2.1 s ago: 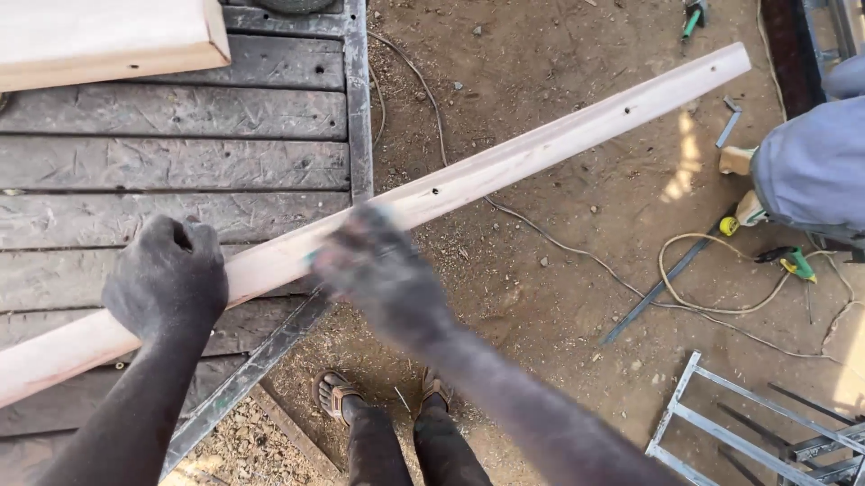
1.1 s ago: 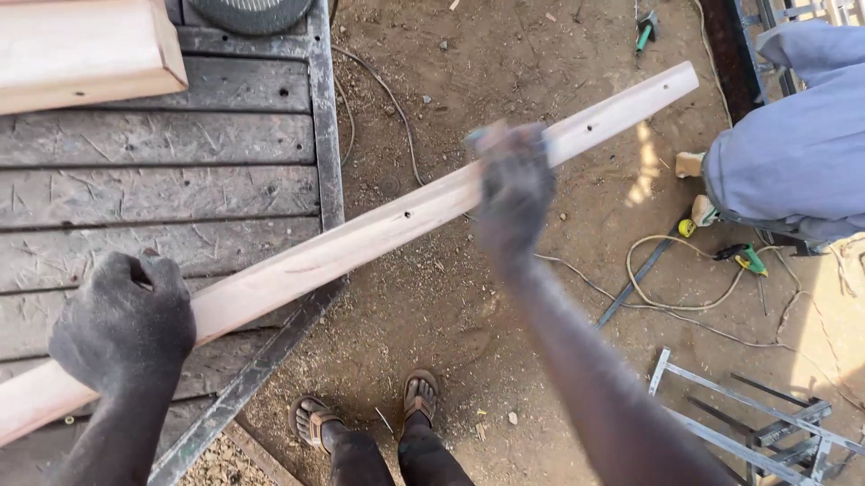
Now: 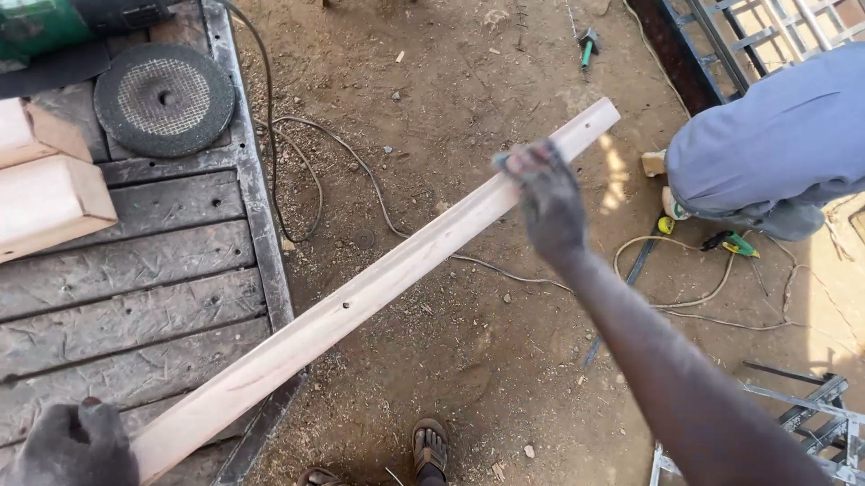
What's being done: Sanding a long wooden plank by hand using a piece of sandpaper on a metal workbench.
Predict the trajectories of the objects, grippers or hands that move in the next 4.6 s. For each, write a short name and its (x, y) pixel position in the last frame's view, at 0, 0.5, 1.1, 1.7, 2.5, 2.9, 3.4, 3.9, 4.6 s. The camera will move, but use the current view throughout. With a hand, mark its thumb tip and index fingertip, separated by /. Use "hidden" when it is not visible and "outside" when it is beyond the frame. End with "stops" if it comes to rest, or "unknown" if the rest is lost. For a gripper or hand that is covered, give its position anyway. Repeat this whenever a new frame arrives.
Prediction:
long pale wooden plank: (236, 387) (260, 370) (245, 383) (221, 408) (235, 395) (207, 408) stops
dark gray and teal sandpaper: (524, 159) (602, 106) (532, 165) (516, 177) (483, 218) (276, 372) (394, 235) (426, 235) (378, 287)
left hand: (88, 401)/(100, 431) (108, 376)/(121, 409) (92, 403)/(110, 431) (99, 405)/(115, 436) (104, 396)/(116, 420) (102, 399)/(109, 424) (104, 395)/(109, 423) (94, 397)/(104, 418) (95, 394)/(113, 412)
right hand: (519, 181)/(496, 159) (589, 125)/(582, 109) (518, 184)/(520, 156) (495, 199)/(484, 176) (466, 240)/(462, 213) (271, 417)/(258, 380) (371, 261)/(366, 242) (391, 267)/(391, 244) (348, 317)/(349, 289)

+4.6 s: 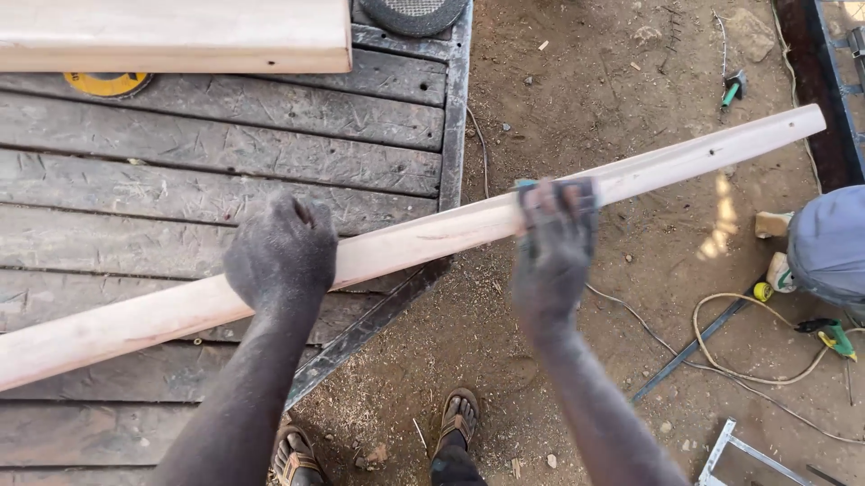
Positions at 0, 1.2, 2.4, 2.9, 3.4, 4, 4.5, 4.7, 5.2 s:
long pale wooden plank: (372, 255) (238, 292) (276, 278) (281, 277) (284, 276) (295, 281) (289, 279) (293, 281) (305, 275)
dark gray and teal sandpaper: (556, 200) (294, 295) hidden hidden hidden (166, 373) (335, 268) (37, 356) (143, 342)
left hand: (299, 202)/(297, 228) outside outside outside outside outside outside outside outside
right hand: (516, 220)/(524, 195) (273, 316)/(286, 277) unknown

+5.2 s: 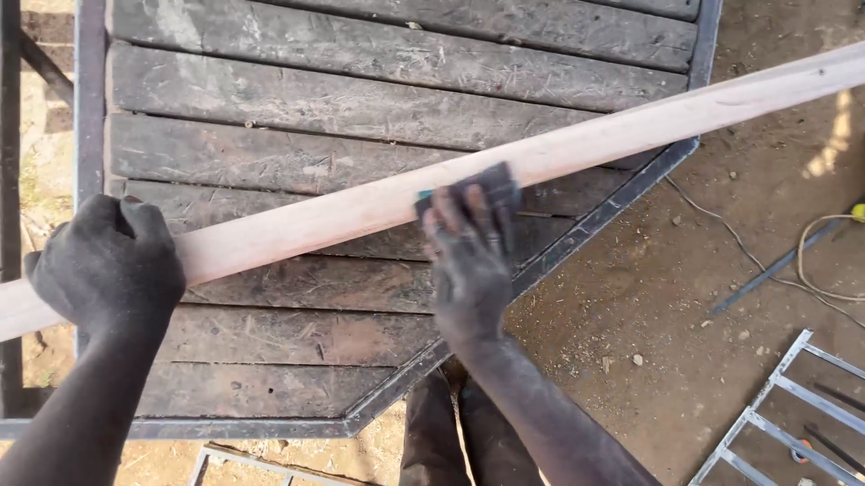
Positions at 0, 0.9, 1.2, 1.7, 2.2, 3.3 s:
long pale wooden plank: (534, 158) (612, 133) (608, 119) (640, 18) hidden (616, 24)
dark gray and teal sandpaper: (468, 197) (506, 174) (533, 168) outside (640, 15) outside
left hand: (124, 207)/(131, 237) (207, 279)/(165, 237) (242, 287)/(189, 261) (388, 98)/(360, 106) unknown
right hand: (456, 235)/(446, 206) (457, 221)/(462, 181) (482, 206)/(504, 147) outside (589, 59)/(587, 20) outside

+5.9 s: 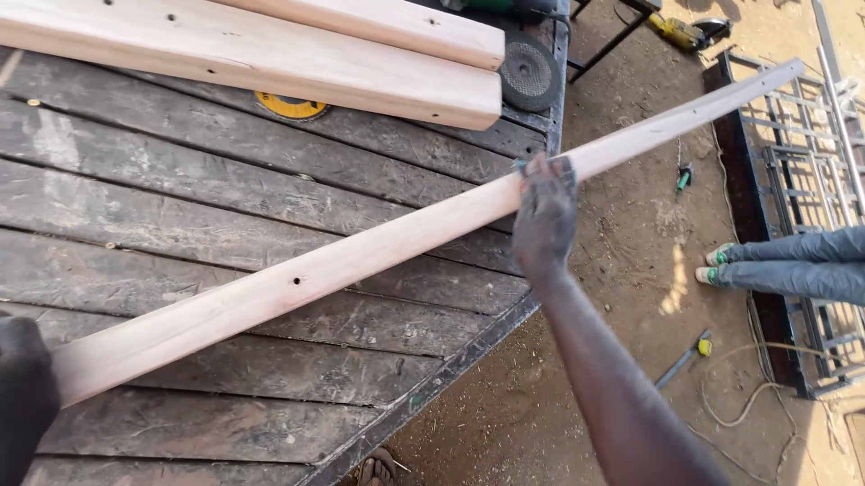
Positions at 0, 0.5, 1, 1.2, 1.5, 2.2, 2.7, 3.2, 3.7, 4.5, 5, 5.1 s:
long pale wooden plank: hidden (492, 204) (496, 201) (487, 205) (467, 208) (392, 261) (335, 280) (388, 253) (368, 255) (382, 241) (386, 247) (365, 252)
dark gray and teal sandpaper: (543, 171) (542, 166) (492, 188) (545, 184) (337, 267) (327, 290) (311, 285) (120, 395) (184, 354) (349, 273) (366, 263) (383, 259)
right hand: (523, 187)/(533, 162) (518, 177)/(514, 158) (476, 210)/(464, 184) (533, 191)/(530, 171) (298, 305)/(304, 265) (280, 324)/(303, 272) (277, 312)/(294, 266) (107, 424)/(80, 397) (175, 392)/(161, 356) (341, 307)/(324, 277) (334, 289)/(344, 244) (350, 280)/(362, 243)

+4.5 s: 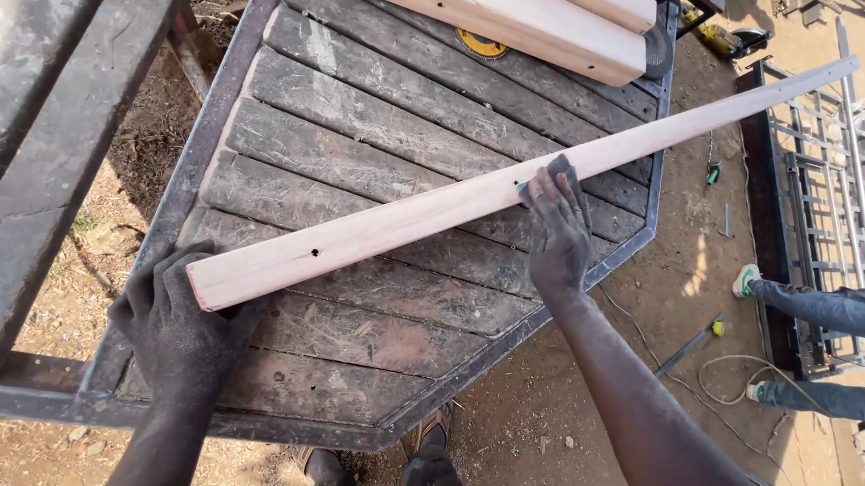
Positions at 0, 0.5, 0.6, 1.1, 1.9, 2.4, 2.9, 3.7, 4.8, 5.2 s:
long pale wooden plank: (622, 147) (627, 150) (624, 149) (615, 142) (588, 153) (594, 156) (597, 168) (595, 167) (607, 152) (596, 153)
dark gray and teal sandpaper: (547, 185) (565, 177) (581, 175) (530, 170) (266, 266) (417, 233) (383, 289) (486, 255) (381, 262) (353, 278)
right hand: (527, 217)/(529, 186) (532, 198)/(543, 162) (549, 191)/(556, 163) (497, 188)/(498, 162) (240, 302)/(242, 260) (444, 209)/(436, 195) (399, 261)/(399, 243) (462, 257)/(451, 232) (371, 285)/(358, 256) (334, 301)/(322, 270)

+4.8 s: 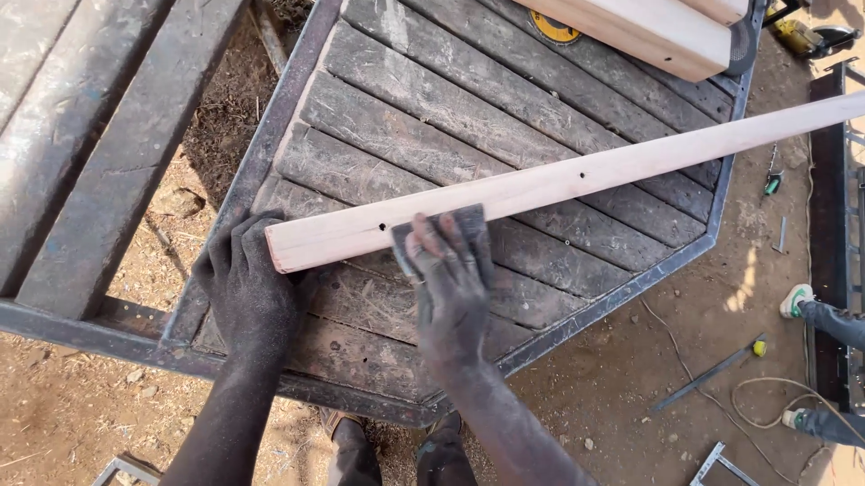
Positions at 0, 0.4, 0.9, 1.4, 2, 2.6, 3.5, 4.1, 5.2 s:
long pale wooden plank: (689, 147) (678, 148) (653, 164) (658, 156) (651, 152) (658, 143) (667, 145) (696, 138) (655, 149)
dark gray and teal sandpaper: (441, 243) (413, 256) (334, 264) (308, 264) (491, 227) (338, 251) (485, 208) (507, 205) (590, 189)
left hand: (331, 259)/(280, 226) (324, 253)/(281, 225) (319, 250)/(284, 222) (314, 248)/(290, 222) (324, 248)/(282, 223) (320, 247)/(287, 222) (332, 253)/(288, 228) (338, 259)/(289, 225) (338, 259)/(286, 228)
right hand: (428, 265)/(419, 235) (392, 277)/(385, 246) (316, 299)/(298, 271) (278, 301)/(260, 266) (457, 238)/(459, 203) (302, 284)/(297, 245) (455, 219)/(454, 193) (478, 233)/(471, 203) (554, 196)/(553, 172)

